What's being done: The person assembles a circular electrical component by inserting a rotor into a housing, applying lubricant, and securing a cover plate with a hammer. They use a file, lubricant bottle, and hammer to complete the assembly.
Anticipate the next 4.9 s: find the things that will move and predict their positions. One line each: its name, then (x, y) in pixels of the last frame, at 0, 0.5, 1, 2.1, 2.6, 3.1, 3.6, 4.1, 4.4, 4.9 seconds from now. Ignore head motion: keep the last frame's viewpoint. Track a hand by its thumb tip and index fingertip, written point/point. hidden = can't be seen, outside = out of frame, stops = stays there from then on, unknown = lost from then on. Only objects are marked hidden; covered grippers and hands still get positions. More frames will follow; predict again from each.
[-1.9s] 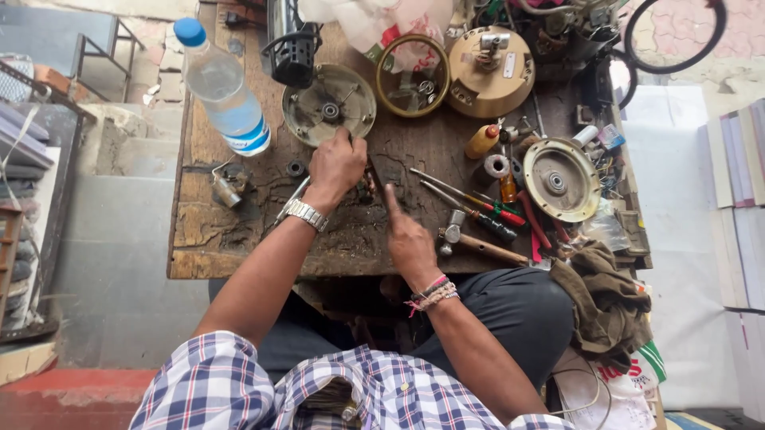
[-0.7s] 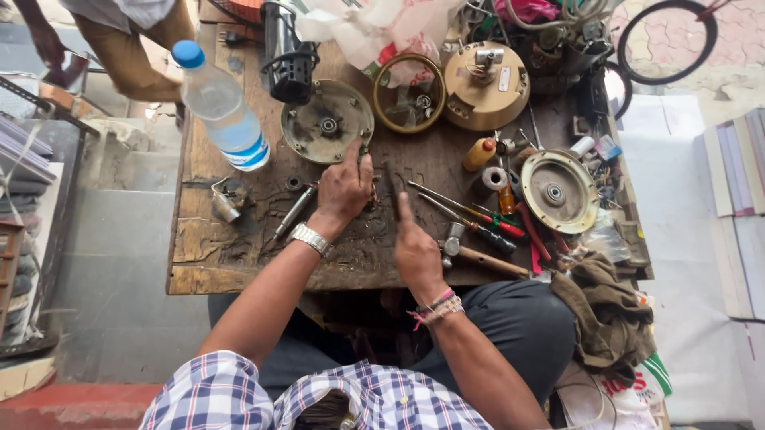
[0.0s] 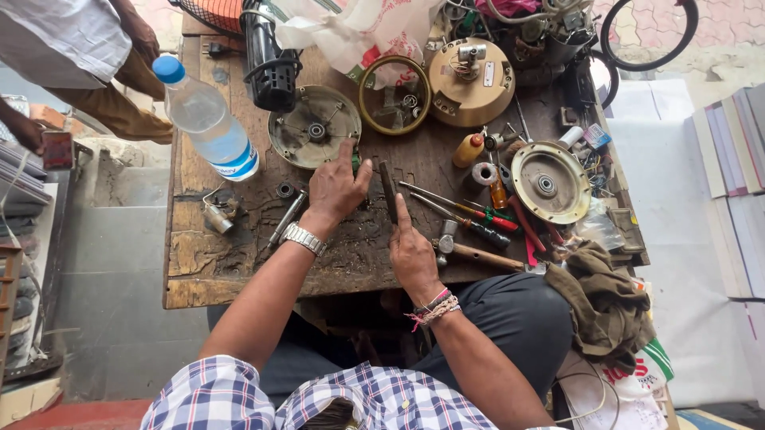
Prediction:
flat metal file: (390, 195) (374, 193) (385, 196) (387, 192) (373, 201) (381, 202) (381, 194) (375, 193) (379, 195) (384, 200)
copper-wound motor stator: (360, 186) (332, 192) (345, 192) (343, 196) (336, 199) (342, 189) (338, 195) (340, 193) (343, 197) (343, 207)
left hand: (368, 161)/(351, 136) (331, 158)/(325, 144) (353, 171)/(334, 147) (341, 165)/(330, 147) (334, 169)/(323, 152) (349, 180)/(329, 146) (337, 165)/(333, 151) (337, 165)/(334, 150) (344, 168)/(340, 150) (347, 174)/(324, 159)
right hand: (395, 230)/(405, 192) (376, 226)/(391, 196) (390, 226)/(400, 192) (384, 227)/(398, 196) (377, 231)/(386, 199) (384, 233)/(395, 199) (379, 227)/(393, 197) (376, 224)/(385, 193) (380, 227)/(392, 196) (387, 231)/(398, 197)

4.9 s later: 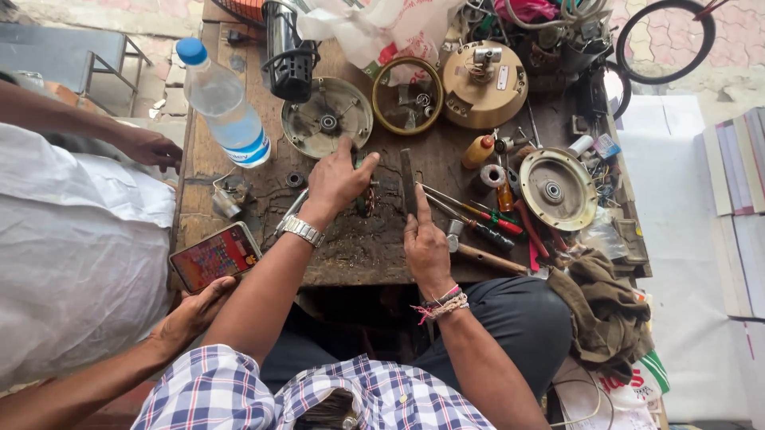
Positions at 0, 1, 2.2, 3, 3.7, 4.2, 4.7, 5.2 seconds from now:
flat metal file: (409, 188) (423, 179) (399, 196) (411, 182) (377, 184) (465, 166) (506, 221) (477, 187)
copper-wound motor stator: (365, 193) (378, 183) (373, 190) (369, 183) (367, 172) (381, 180) (377, 181) (379, 171)
left hand: (371, 159)/(347, 143) (384, 159)/(366, 139) (380, 155)/(367, 148) (368, 149)/(360, 137) (370, 158)/(363, 137) (390, 179)/(379, 156) (384, 182)/(375, 155) (385, 177)/(379, 148)
right hand: (410, 220)/(424, 185) (413, 218)/(430, 189) (403, 229)/(416, 195) (410, 220)/(429, 186) (393, 219)/(403, 184) (463, 210)/(461, 171) (447, 199)/(437, 185) (388, 174)/(385, 175)

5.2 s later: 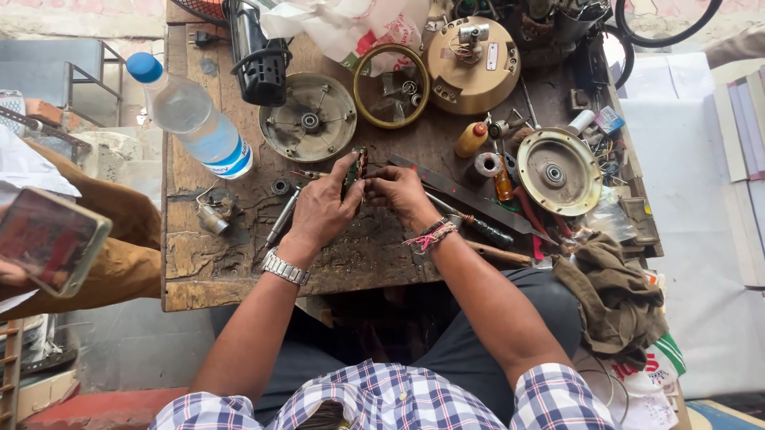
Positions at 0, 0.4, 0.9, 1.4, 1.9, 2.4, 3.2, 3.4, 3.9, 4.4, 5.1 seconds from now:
flat metal file: (460, 193) (460, 193) (460, 193) (407, 203) (467, 165) (415, 215) (364, 208) (357, 216) (339, 208) (355, 206) (358, 198)
copper-wound motor stator: (356, 177) (346, 181) (352, 181) (339, 198) (331, 186) (342, 174) (347, 199) (348, 202) (338, 193) (337, 194) (341, 199)
left hand: (361, 185)/(352, 152) (347, 184)/(340, 152) (353, 197)/(329, 153) (349, 179)/(325, 152) (336, 165)/(317, 146) (353, 171)/(325, 138) (355, 147)/(339, 146) (347, 147)/(334, 144) (326, 143)/(319, 143) (330, 161)/(317, 152) (333, 140)/(330, 149)
right hand: (368, 177)/(365, 178) (359, 191)/(358, 178) (383, 178)/(386, 170) (434, 195)/(431, 185) (474, 173)/(494, 130) (424, 208)/(431, 176) (385, 230)/(390, 189) (379, 235)/(382, 194) (369, 229)/(366, 188) (375, 227)/(378, 188) (372, 225)/(375, 186)

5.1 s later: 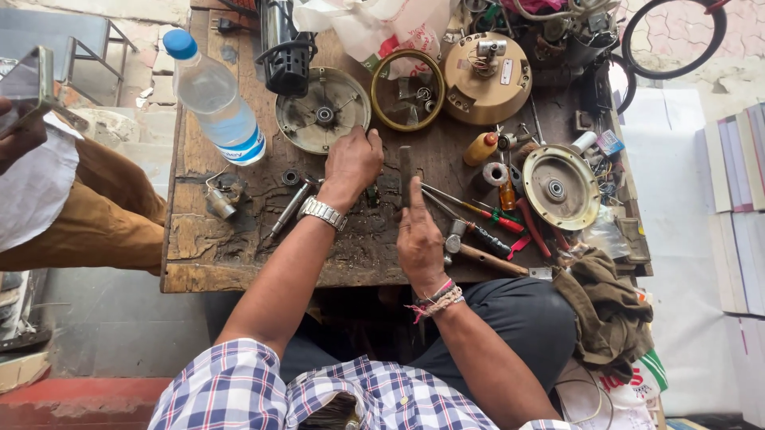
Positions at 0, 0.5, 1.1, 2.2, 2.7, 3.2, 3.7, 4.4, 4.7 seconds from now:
flat metal file: (406, 183) (416, 182) (406, 185) (439, 170) (434, 164) stops
copper-wound motor stator: (372, 189) (371, 190) (368, 170) (361, 197) (363, 213) (365, 208) (366, 201) (366, 202) (361, 198)
yellow lubricant bottle with red cap: (480, 147) (480, 147) (480, 147) (480, 147) (480, 147) (480, 147) (480, 147) (515, 138) (633, 148)
left hand: (373, 130)/(365, 140) (373, 132)/(363, 140) (373, 127)/(371, 133) (382, 151)/(373, 148) (382, 185)/(372, 182) (393, 184)/(385, 175) (392, 181)/(389, 167) (417, 184)/(414, 160) (550, 221)/(539, 211)
right hand: (402, 216)/(411, 178) (412, 212)/(427, 175) (407, 214)/(418, 177) (462, 201)/(436, 170) (390, 209)/(389, 201) (390, 210)/(390, 208) (466, 170)/(471, 164) (512, 146)/(537, 139) (640, 149)/(665, 144)

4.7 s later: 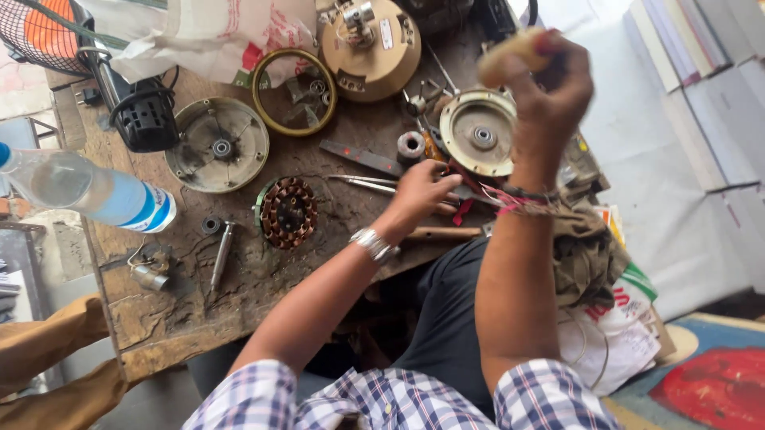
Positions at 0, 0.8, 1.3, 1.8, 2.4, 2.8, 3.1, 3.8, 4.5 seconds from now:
yellow lubricant bottle with red cap: (514, 57) (489, 75) (397, 162) (368, 183) (359, 190) (361, 189) stops
cream-rimmed round cover plate with bearing: (482, 135) (383, 205) (359, 203) stops
left hand: (462, 175)/(453, 165) (353, 242)/(355, 236) (335, 244)/(318, 226) (359, 232)/(343, 203) (358, 234)/(345, 203) (359, 232)/(346, 204) (359, 232)/(346, 203) (356, 235)/(343, 203) (361, 230)/(347, 204)
right hand: (508, 58)/(538, 40) (490, 71)/(518, 44) (392, 182)/(395, 141) (359, 202)/(367, 159) (349, 207)/(358, 166) stops

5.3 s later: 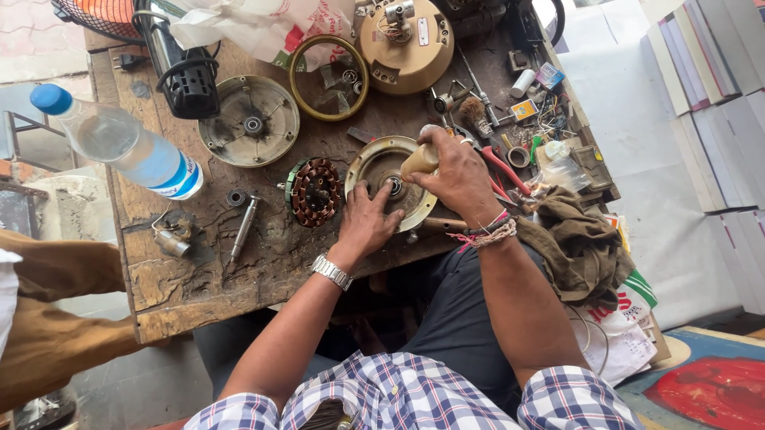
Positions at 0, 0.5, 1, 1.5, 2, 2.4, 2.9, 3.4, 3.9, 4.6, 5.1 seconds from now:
yellow lubricant bottle with red cap: (420, 161) (413, 163) (408, 165) (410, 164) (408, 165) (411, 163) (446, 131) (321, 88) (263, 82) (257, 87) (257, 87)
left hand: (402, 214)/(388, 181) (400, 215)/(385, 183) (397, 214)/(384, 183) (400, 213)/(385, 183) (398, 208)/(383, 181) (397, 212)/(384, 184) (387, 201)/(372, 165) (270, 129)/(237, 98) (257, 120)/(234, 96) stops
right hand: (406, 179)/(425, 138) (402, 178)/(418, 137) (396, 183)/(414, 143) (398, 184)/(415, 144) (393, 182)/(413, 142) (399, 179)/(416, 141) (445, 129)/(459, 108) (312, 95)/(329, 63) (254, 94)/(265, 54) (248, 99)/(259, 62) (248, 100)/(257, 61)

